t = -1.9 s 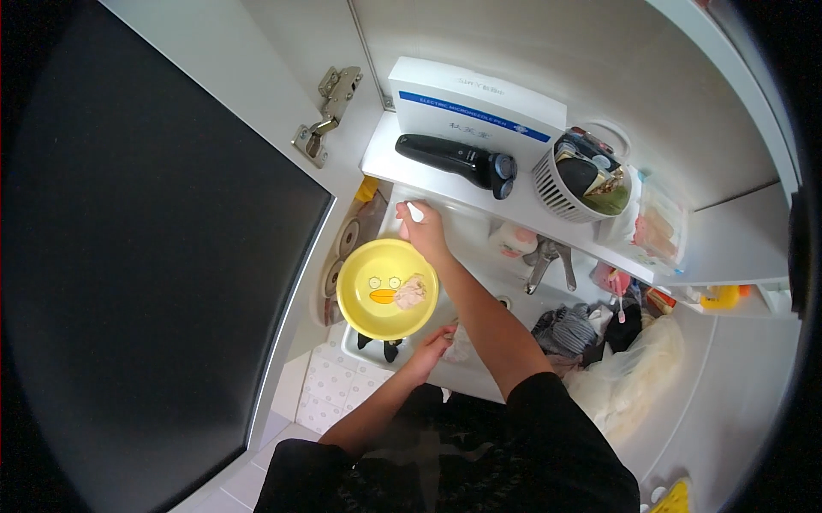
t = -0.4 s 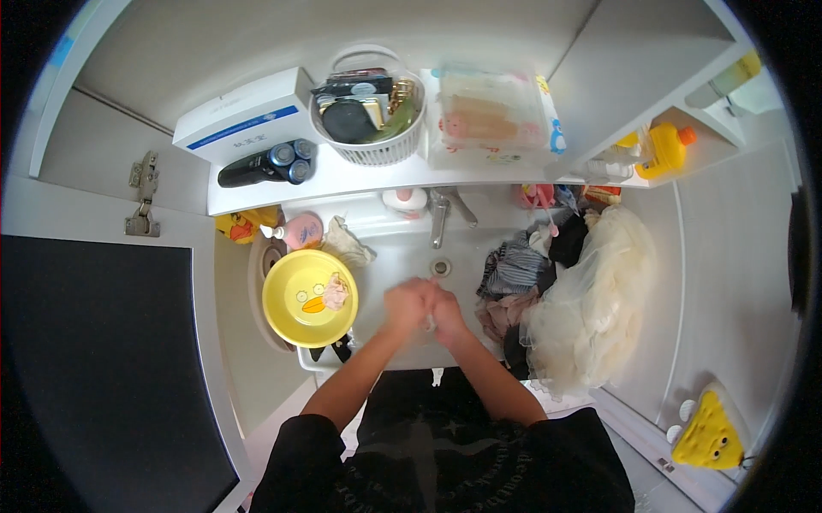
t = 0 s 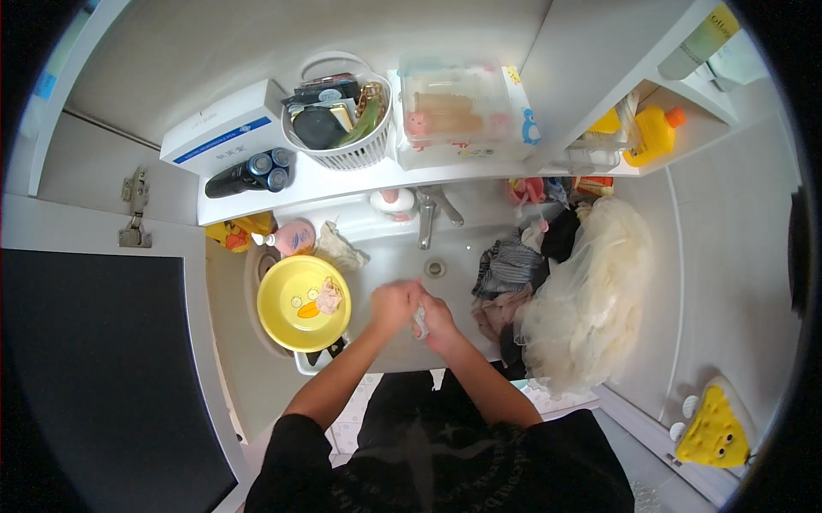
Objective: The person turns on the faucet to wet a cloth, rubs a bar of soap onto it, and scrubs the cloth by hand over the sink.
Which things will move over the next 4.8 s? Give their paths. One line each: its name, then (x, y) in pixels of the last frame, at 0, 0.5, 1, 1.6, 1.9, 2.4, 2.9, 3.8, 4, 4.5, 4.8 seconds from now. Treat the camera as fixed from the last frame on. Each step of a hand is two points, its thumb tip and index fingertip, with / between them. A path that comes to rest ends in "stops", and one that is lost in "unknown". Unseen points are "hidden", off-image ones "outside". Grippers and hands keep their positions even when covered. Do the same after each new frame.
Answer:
small white cloth: (419, 322) (417, 324) (419, 325) (421, 326) (423, 327) (425, 327) (427, 327) (441, 298) (423, 320) (425, 327) (422, 320)
left hand: (427, 297)/(423, 300) (427, 294)/(418, 304) (434, 306)/(424, 315) (430, 298)/(422, 307) (432, 297)/(423, 309) (441, 307)/(432, 313) (438, 299)/(432, 305) (434, 295)/(421, 306) (435, 290)/(426, 298) (433, 297)/(429, 300) (429, 290)/(424, 294)
right hand: (425, 285)/(412, 300) (424, 285)/(411, 300) (432, 282)/(418, 297) (429, 283)/(417, 295) (428, 281)/(415, 295) (428, 282)/(418, 297) (430, 281)/(420, 292) (440, 276)/(436, 290) (429, 274)/(419, 288) (430, 276)/(419, 288) (422, 283)/(415, 294)

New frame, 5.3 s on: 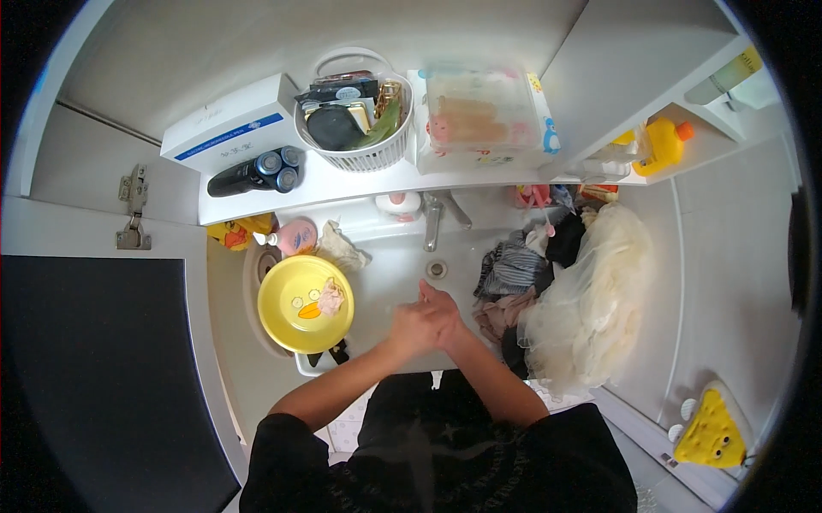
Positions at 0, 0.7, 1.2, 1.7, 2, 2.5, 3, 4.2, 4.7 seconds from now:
small white cloth: (420, 322) (417, 320) (407, 315) (398, 311) (408, 313) (399, 305) (413, 330) (422, 299) (418, 300)
left hand: (437, 303)/(430, 310) (425, 294)/(418, 302) (432, 307)/(424, 311) (433, 311)/(428, 316) (397, 274)/(392, 287) (386, 268)/(378, 288) (426, 290)/(416, 299) (409, 287)/(413, 293) (396, 282)/(399, 294)
right hand: (424, 280)/(417, 296) (416, 285)/(409, 302) (423, 284)/(415, 300) (420, 288)/(412, 300) (417, 290)/(409, 306) (420, 312)/(426, 316) (421, 283)/(408, 293) (437, 284)/(431, 281) (437, 276)/(432, 289)

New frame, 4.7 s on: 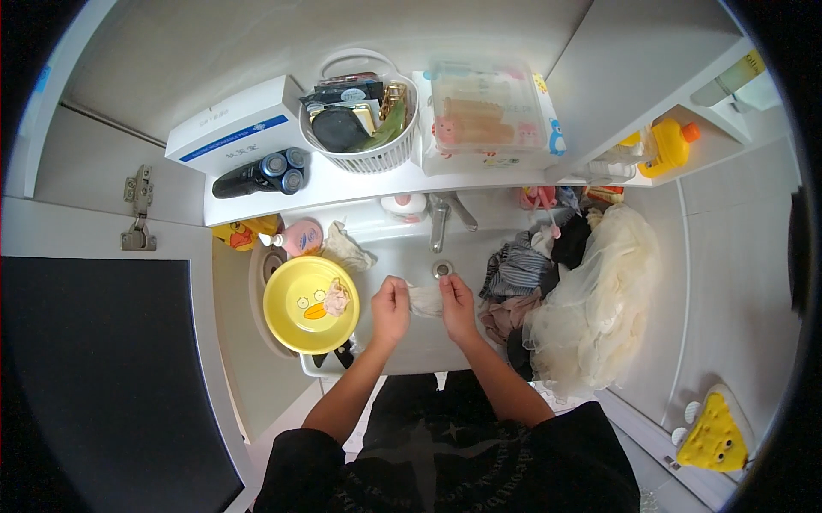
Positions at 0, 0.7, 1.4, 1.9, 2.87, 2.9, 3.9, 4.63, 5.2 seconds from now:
small white cloth: (425, 301) hidden hidden hidden hidden hidden (419, 301) (426, 309) (423, 326)
left hand: (403, 283)/(406, 295) (442, 304)/(433, 311) (442, 307)/(434, 313) (446, 313)/(436, 321) (448, 315)/(441, 318) (445, 310)/(437, 312) (408, 280)/(409, 291) (412, 270)/(408, 281) (437, 298)/(430, 300)
right hand: (445, 277)/(439, 290) (437, 278)/(422, 288) (427, 283)/(416, 294) (438, 281)/(424, 289) (438, 285)/(423, 290) (435, 284)/(421, 290) (425, 292)/(420, 291) (430, 283)/(419, 299) (425, 292)/(424, 302)

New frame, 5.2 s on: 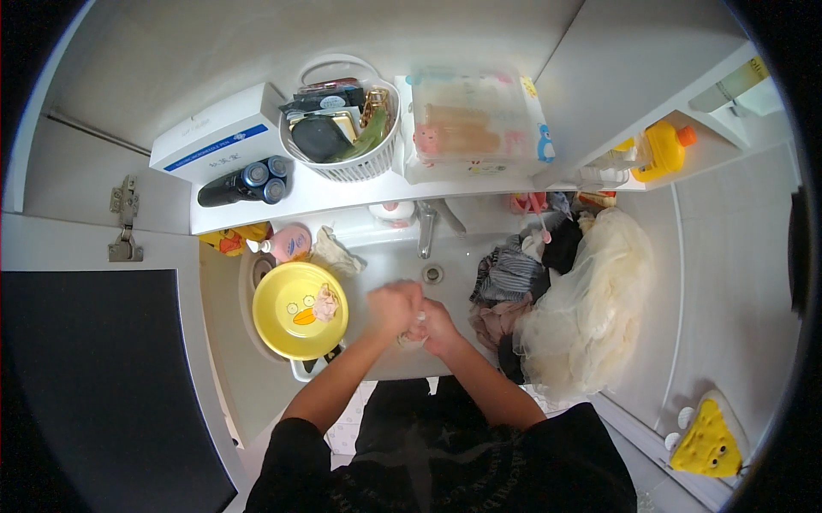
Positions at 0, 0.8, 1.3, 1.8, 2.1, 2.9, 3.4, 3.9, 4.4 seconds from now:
small white cloth: (414, 331) (413, 332) (413, 333) (419, 321) (414, 311) hidden hidden (417, 314) (403, 303)
left hand: (429, 303)/(421, 305) (423, 315)/(415, 317) (416, 291)/(409, 301) (415, 291)/(407, 298) (399, 277)/(389, 291) (431, 314)/(424, 316) (424, 304)/(413, 310) (412, 290)/(413, 292) (393, 278)/(390, 290)

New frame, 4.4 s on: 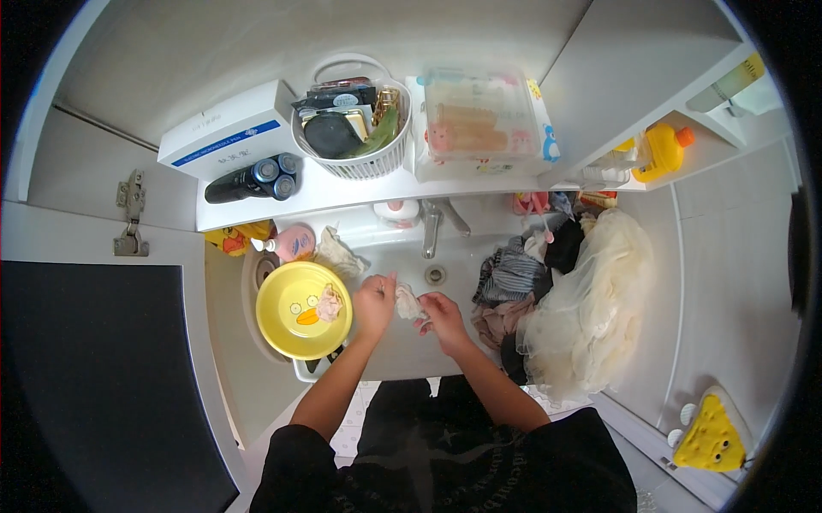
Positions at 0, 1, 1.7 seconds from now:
small white cloth: (407, 303) (425, 329) (427, 318)
left hand: (398, 278)/(394, 290) (429, 309)/(426, 307) (426, 296)/(423, 294)

